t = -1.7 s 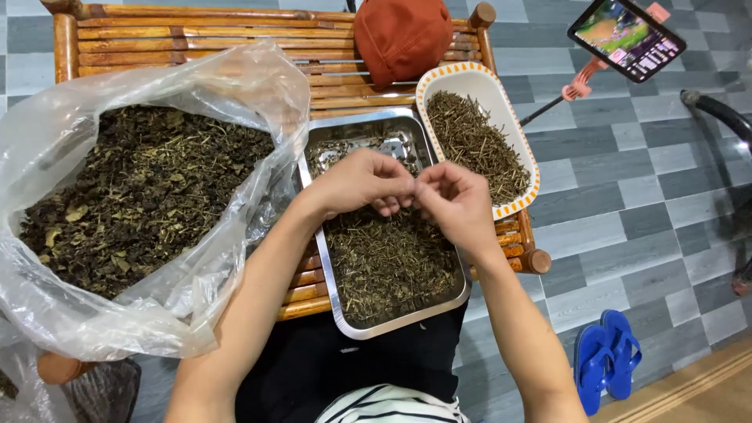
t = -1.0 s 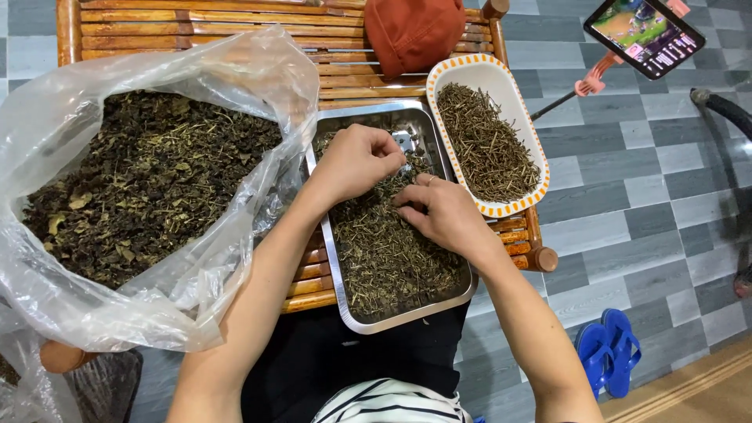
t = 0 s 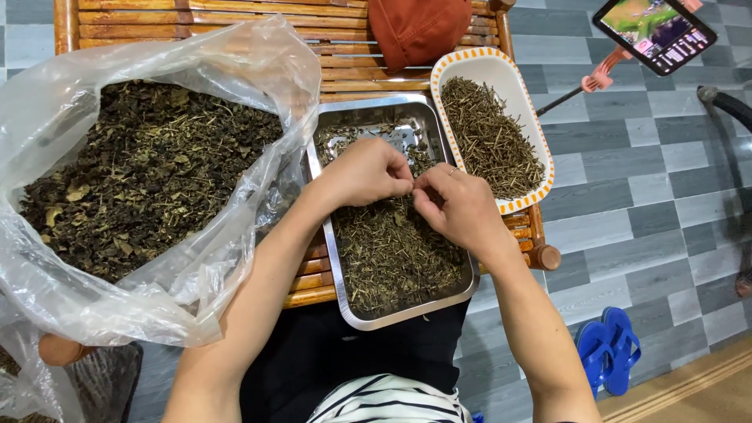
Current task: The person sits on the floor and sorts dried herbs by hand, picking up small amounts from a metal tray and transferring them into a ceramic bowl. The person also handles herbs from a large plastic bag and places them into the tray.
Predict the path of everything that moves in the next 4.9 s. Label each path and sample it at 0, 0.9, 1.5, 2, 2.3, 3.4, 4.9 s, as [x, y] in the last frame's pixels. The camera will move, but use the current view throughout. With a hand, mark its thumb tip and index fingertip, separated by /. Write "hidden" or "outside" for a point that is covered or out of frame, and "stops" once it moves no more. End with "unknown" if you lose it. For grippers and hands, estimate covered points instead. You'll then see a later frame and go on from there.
left hand: [407, 187]/[409, 192] [400, 147]/[401, 154] [395, 131]/[400, 140] [407, 148]/[411, 150] [409, 154]/[413, 153] [410, 158]/[414, 162] [351, 272]/[370, 237]
right hand: [418, 192]/[419, 190] [400, 204]/[396, 195] [368, 230]/[368, 198] [423, 205]/[413, 195] [432, 217]/[415, 211] [446, 227]/[436, 223] [409, 220]/[402, 215]

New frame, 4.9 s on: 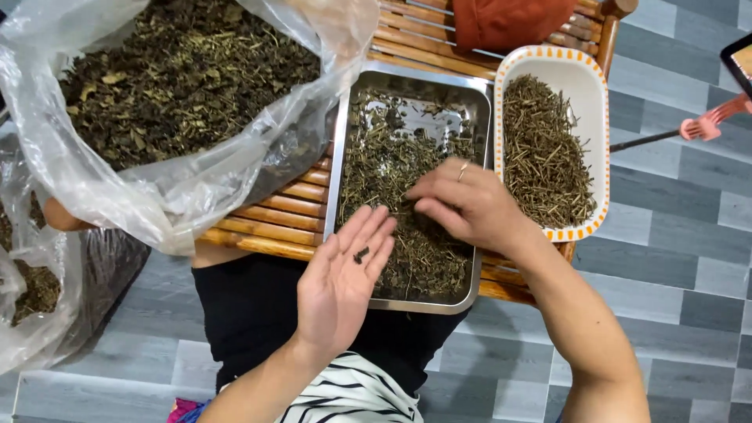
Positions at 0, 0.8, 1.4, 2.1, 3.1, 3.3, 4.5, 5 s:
small dark dried leaf bits: [361, 254] [373, 252] [367, 291] [370, 247] [392, 230] [396, 249] [391, 239] [394, 241]
left hand: [334, 234]/[369, 208] [347, 229]/[385, 200] [348, 268]/[383, 244] [345, 226]/[380, 200] [379, 220]/[382, 196] [373, 227]/[384, 218] [380, 217]/[398, 192] [390, 221]/[402, 191]
right hand: [416, 204]/[411, 197] [420, 197]/[414, 206] [369, 207]/[372, 194] [394, 202]/[394, 205] [404, 203]/[401, 188] [415, 184]/[412, 177] [406, 197]/[406, 200] [408, 205]/[402, 207]

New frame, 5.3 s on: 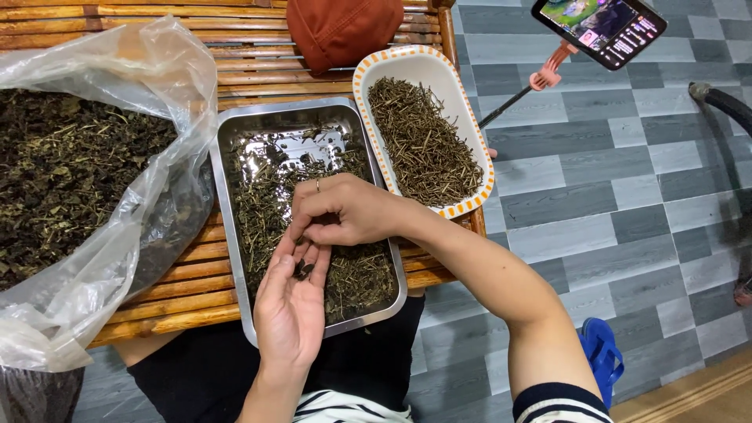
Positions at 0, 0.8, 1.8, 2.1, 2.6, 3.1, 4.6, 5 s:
small dark dried leaf bits: [303, 270] [304, 264] [315, 266] [318, 267] [326, 277] [328, 278] [324, 284] [313, 280]
left hand: [290, 254]/[298, 222] [277, 249]/[301, 218] [306, 263]/[290, 207] [314, 269]/[296, 217] [325, 269]/[300, 212] [328, 274]/[296, 217] [323, 280]/[293, 212] [310, 272]/[294, 217]
right hand: [303, 232]/[293, 240] [316, 193]/[294, 209] [297, 260]/[282, 264] [303, 248]/[304, 249] [305, 267]/[300, 263] [328, 264]/[314, 272] [325, 262]/[332, 259] [317, 232]/[328, 235]

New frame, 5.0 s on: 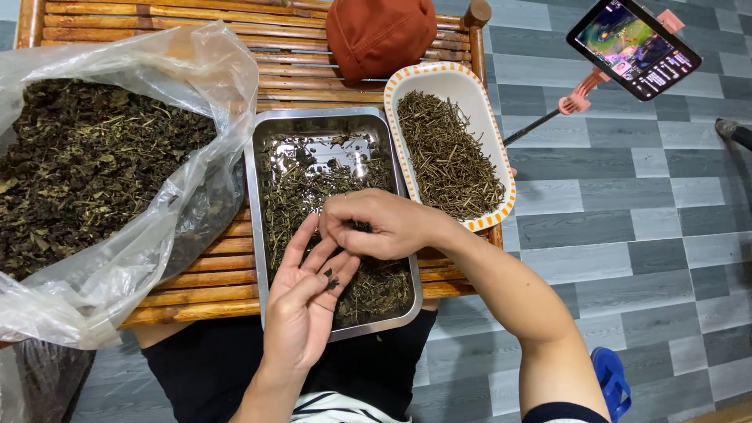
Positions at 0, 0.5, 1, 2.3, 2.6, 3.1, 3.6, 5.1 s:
left hand: [328, 273]/[316, 218] [319, 270]/[318, 246] [314, 265]/[316, 248] [312, 262]/[316, 248] [302, 258]/[309, 250] [71, 226]/[91, 222] [186, 203]/[173, 172] [321, 256]/[337, 242]
right hand: [340, 235]/[350, 239] [341, 221]/[348, 231] [339, 222]/[346, 232] [346, 224]/[350, 232] [340, 223]/[347, 233] [337, 224]/[347, 234] [341, 218]/[358, 221] [334, 208]/[347, 212]

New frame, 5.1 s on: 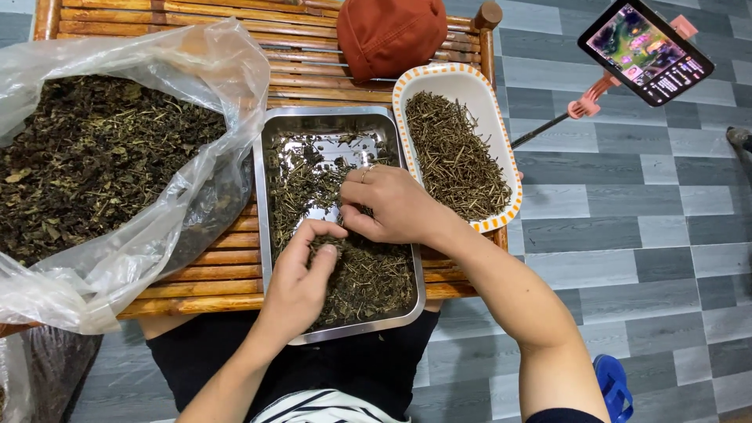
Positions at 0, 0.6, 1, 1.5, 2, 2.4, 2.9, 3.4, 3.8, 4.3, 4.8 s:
handful of dried herb leaves and stems: [324, 247] [317, 259] [310, 257] [317, 258] [313, 258] [310, 256] [324, 244] [321, 248] [316, 245] [326, 247] [334, 249]
left hand: [327, 253]/[343, 240] [295, 229]/[313, 241] [295, 223]/[311, 233] [290, 219]/[307, 230] [299, 215]/[310, 228] [300, 219]/[311, 227] [296, 218]/[330, 195] [298, 213]/[325, 203] [306, 216]/[317, 222] [306, 222]/[328, 217] [315, 223]/[339, 212]
right hand: [341, 206]/[354, 211] [340, 209]/[352, 214] [335, 218]/[358, 223] [329, 291]/[319, 245] [315, 272]/[318, 253] [315, 259]/[323, 249] [353, 187]/[341, 200] [310, 278]/[308, 257] [314, 260]/[317, 254] [321, 256]/[330, 250] [427, 122]/[429, 131]

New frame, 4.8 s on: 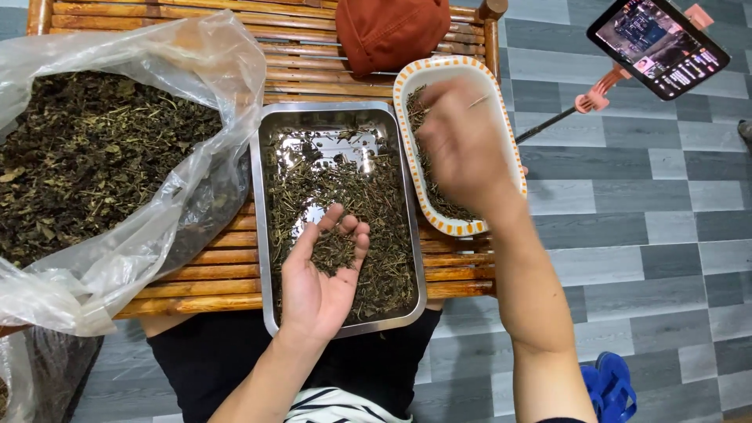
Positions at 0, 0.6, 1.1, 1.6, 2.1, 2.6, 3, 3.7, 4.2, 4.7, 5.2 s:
handful of dried herb leaves and stems: [333, 249] [334, 259] [329, 259] [330, 261] [332, 262] [332, 261] [331, 263] [333, 267] [325, 259] stops
left hand: [313, 222]/[338, 211] [312, 229]/[346, 204] [303, 235]/[331, 206] [306, 236]/[335, 209] [307, 239]/[333, 210] [305, 238]/[334, 211] [306, 236]/[336, 209] [312, 241]/[343, 216] [303, 237]/[333, 208] stops
right hand: [427, 119]/[429, 128] [462, 106]/[481, 120] [345, 248]/[331, 240] [342, 240]/[342, 242] [342, 245]/[343, 245] [340, 234]/[348, 240] [343, 231]/[353, 235] [361, 221]/[360, 230] [457, 127]/[450, 123] [356, 229]/[354, 232] [390, 188]/[389, 195]

